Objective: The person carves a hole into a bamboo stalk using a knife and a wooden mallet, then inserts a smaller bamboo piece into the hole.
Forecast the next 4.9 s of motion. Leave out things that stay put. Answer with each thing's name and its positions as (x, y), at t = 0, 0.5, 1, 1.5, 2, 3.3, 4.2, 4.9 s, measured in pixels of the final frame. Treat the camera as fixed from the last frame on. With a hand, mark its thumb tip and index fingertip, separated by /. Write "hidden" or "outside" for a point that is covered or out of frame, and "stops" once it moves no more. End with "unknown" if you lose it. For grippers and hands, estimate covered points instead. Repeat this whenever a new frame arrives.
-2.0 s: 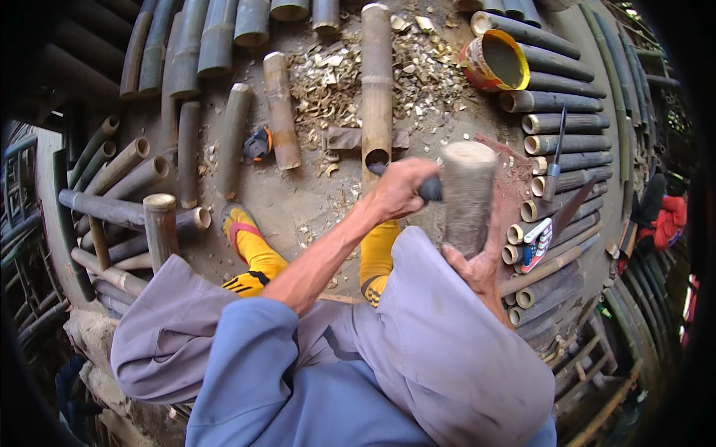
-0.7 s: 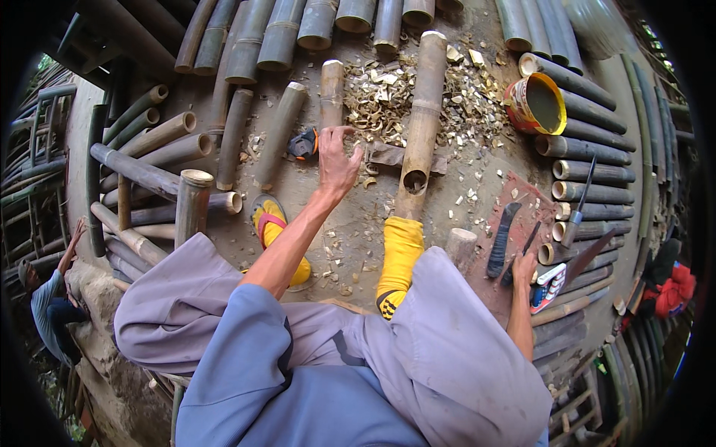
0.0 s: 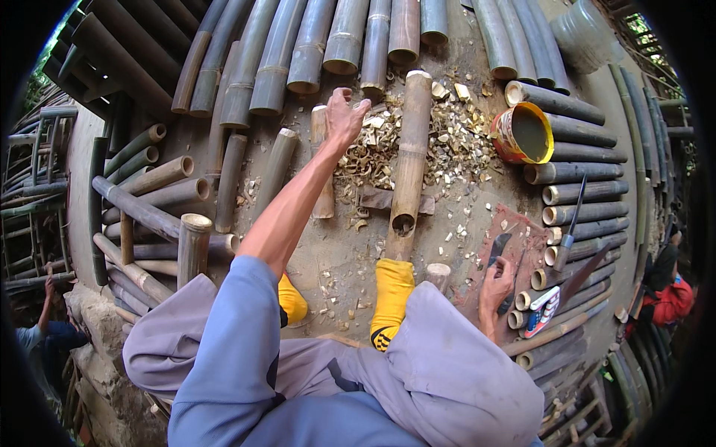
tan bamboo stalk with carved hole: (411, 163) (411, 163) (411, 163) (411, 163) (411, 163) (442, 210) (370, 236) (361, 236)
dark blue-grey bamboo stalk: (376, 42) (371, 41) (370, 105) (306, 185) (193, 191) (334, 196) (343, 225) (326, 231)
left hand: (368, 102)/(349, 93) (383, 88)/(361, 84) (385, 150)/(388, 154) (333, 173)/(322, 146) (193, 132)/(201, 126) (333, 229)/(322, 202) (304, 254)/(302, 223) (320, 272)/(303, 221)
right hand: (495, 269)/(499, 261) (477, 263)/(478, 254) (477, 293)/(480, 282) (455, 319)/(457, 313) (574, 317)/(579, 307) (441, 195)/(450, 189) (337, 245)/(368, 234) (437, 214)/(444, 204)

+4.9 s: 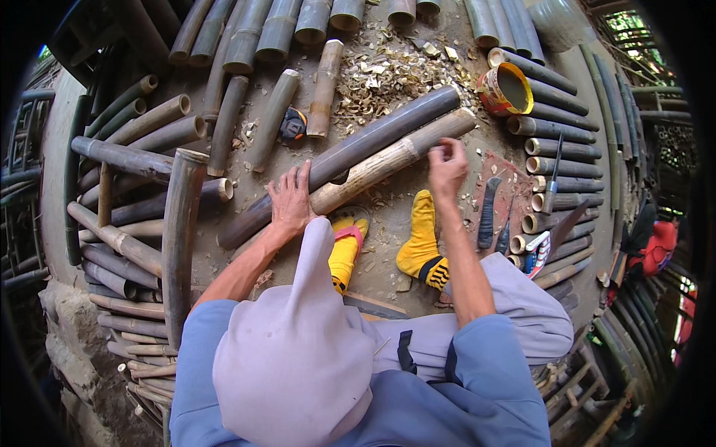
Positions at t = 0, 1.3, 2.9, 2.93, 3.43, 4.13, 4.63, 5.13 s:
short curved knife with wrapped handle: (488, 212) hidden (487, 207) (486, 205) (493, 208) (492, 162) (484, 167) (490, 164)
tan bamboo stalk with carved hole: (364, 177) (356, 182) (377, 170) (375, 169) (387, 168) stops
dark blue-grey bamboo stalk: (336, 162) (339, 162) (353, 154) (350, 153) (365, 148) stops
thin greenish bamboo pole: hidden hidden hidden hidden (112, 281) (151, 149) stops
left hand: (319, 219)/(305, 160) (327, 213)/(307, 163) (323, 216)/(301, 165) (322, 217)/(300, 166) (313, 223)/(291, 173) (308, 227)/(286, 176) (313, 223)/(290, 171) (322, 217)/(302, 165)
right hand: (440, 151)/(445, 143) (459, 114)/(470, 101) (479, 211)/(491, 204) (478, 211)/(491, 204) (485, 205)/(491, 203) (488, 153)/(483, 155) (481, 157)/(477, 158) (491, 155)/(487, 158)

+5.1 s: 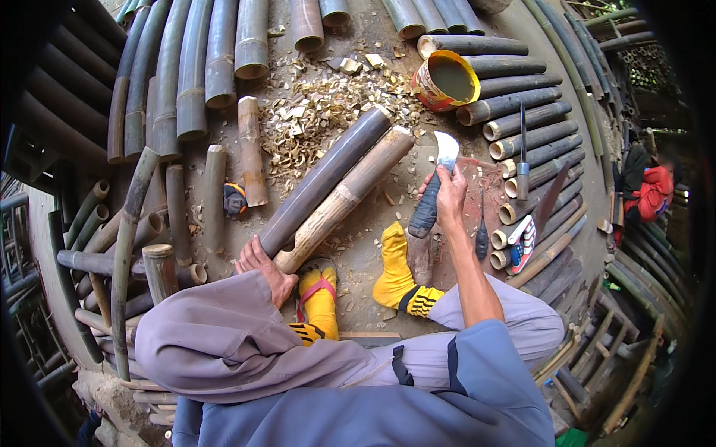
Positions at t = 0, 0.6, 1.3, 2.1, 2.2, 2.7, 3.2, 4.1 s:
short curved knife with wrapped handle: (433, 186) (375, 225) (313, 266) (320, 256) (321, 256) (323, 254) (323, 220) (447, 207)
tan bamboo stalk with carved hole: (333, 209) (319, 226) (320, 229) (324, 227) stops
dark blue-grey bamboo stalk: (308, 198) (268, 231) (257, 239) (264, 236) (259, 236) (261, 232) (264, 233) (278, 238)
left hand: (289, 275)/(253, 236) (294, 279)/(255, 237) (298, 277)/(258, 236) (300, 274)/(261, 234) (299, 276)/(257, 236) (296, 278)/(258, 237) (298, 276)/(258, 236) (262, 255)/(233, 229)
right hand: (438, 165)/(435, 168) (337, 265)/(329, 241) (315, 269)/(304, 249) (328, 251)/(317, 227) (330, 255)/(318, 231) (326, 253)/(317, 233) (330, 201)/(326, 175) (444, 205)/(456, 185)

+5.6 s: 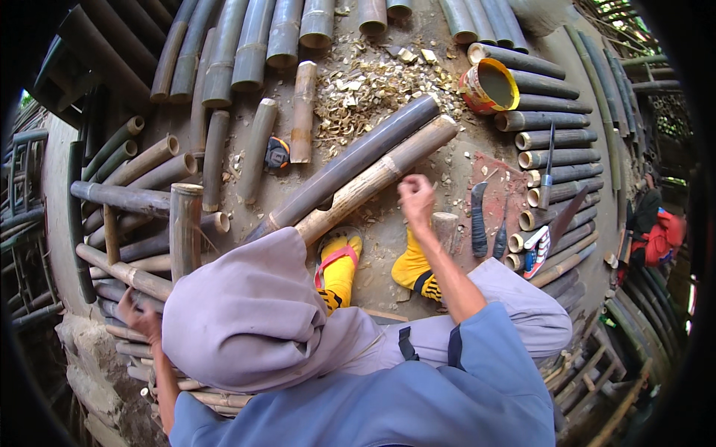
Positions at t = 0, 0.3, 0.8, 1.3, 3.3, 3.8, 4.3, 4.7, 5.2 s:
tan bamboo stalk with carved hole: (358, 190) (362, 187) (392, 111) (344, 66) stops
frayed bamboo fiber strip: (274, 221) (274, 221) (274, 221) (274, 221) hidden (481, 51) (387, 164) (407, 140) (436, 46)
left hand: (142, 303)/(126, 287) (292, 240)/(293, 216) (330, 230)/(321, 203) (321, 121)/(315, 107) (403, 132)/(349, 52) (399, 54)/(362, 30) (351, 70)/(371, 73) (335, 189)/(352, 207) (288, 199)/(290, 190)
right hand: (402, 185)/(406, 179) (344, 198)/(354, 194) (378, 150)/(397, 132) (380, 198)/(384, 184) unknown

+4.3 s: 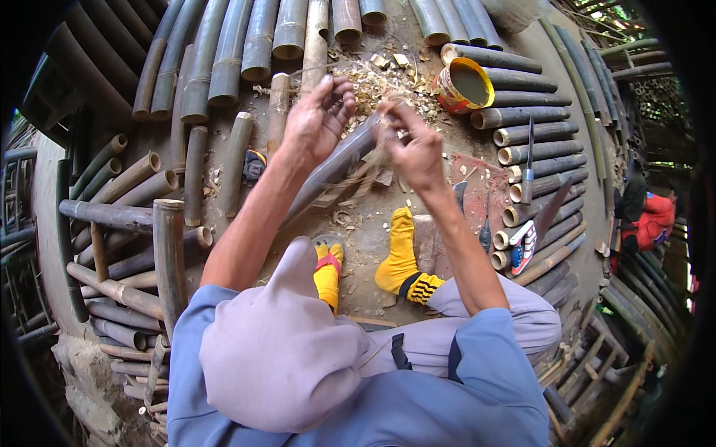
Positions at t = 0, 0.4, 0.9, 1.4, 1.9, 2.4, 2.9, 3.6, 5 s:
dark blue-grey bamboo stalk: (319, 179) (319, 179) (319, 179) (309, 186) (302, 181) (356, 142) (371, 161) (375, 156) (371, 140)
frayed bamboo fiber strip: (364, 170) (381, 144) (407, 49) hidden hidden hidden hidden hidden hidden
small wooden support block: (367, 169) (367, 169) (367, 169) (367, 169) (367, 169) (367, 169) (386, 159) (359, 155) (359, 155)
left hand: (323, 78)/(343, 80) (310, 197)/(329, 214) (267, 209)/(270, 200) (300, 220)/(289, 193) (287, 207)/(289, 170) (315, 160)/(314, 140) (347, 172)/(349, 153) (366, 183)/(355, 164) (288, 174)/(274, 166)
right hand: (377, 125)/(384, 106) (395, 169)/(395, 169) (501, 42)/(506, 41) (409, 126)/(409, 112) (374, 171)/(363, 140) (349, 202)/(374, 180) (359, 213)/(388, 196) (365, 210)/(389, 200) (519, 190)/(529, 183)

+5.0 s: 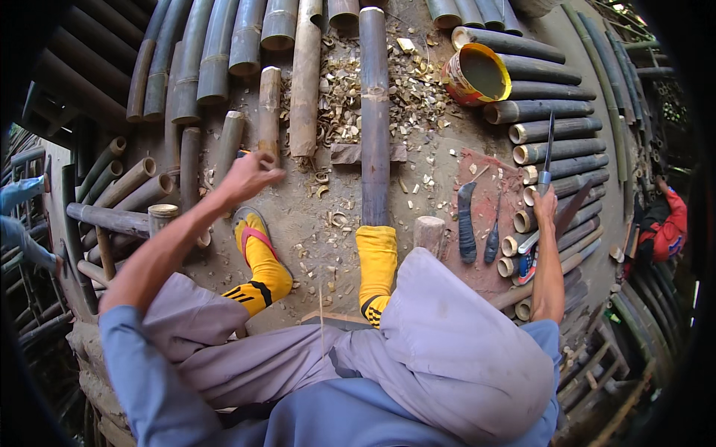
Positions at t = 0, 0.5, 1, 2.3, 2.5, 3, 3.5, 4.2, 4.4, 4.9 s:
wooden mallet: (430, 235) (430, 235) (430, 235) (443, 190) (434, 173) (423, 175) (424, 171) (494, 58) (406, 144) (428, 148)
tan bamboo stalk with carved hole: (305, 74) (304, 39) (321, 29) stops
long machete knife: (546, 168) (547, 159) (509, 117) (326, 142) (334, 140) (329, 144) (330, 143) (324, 146) (325, 150) (318, 155)
left hand: (279, 175)/(266, 165) (305, 95)/(291, 86) (380, 188)/(383, 175) (294, 146)/(280, 144) (295, 142)/(275, 144) (297, 140)/(282, 141) (297, 139)/(278, 140) (299, 144)/(275, 147) (301, 143)/(282, 145) (274, 173)/(266, 169)
right hand: (535, 190)/(546, 184) (529, 195)/(543, 192) (526, 157)/(535, 144) (426, 214)/(467, 172) (423, 193)/(461, 144) (416, 196)/(445, 145) (420, 194)/(445, 138) (441, 96)/(484, 44) (416, 158)/(412, 94) (429, 175)/(445, 122)

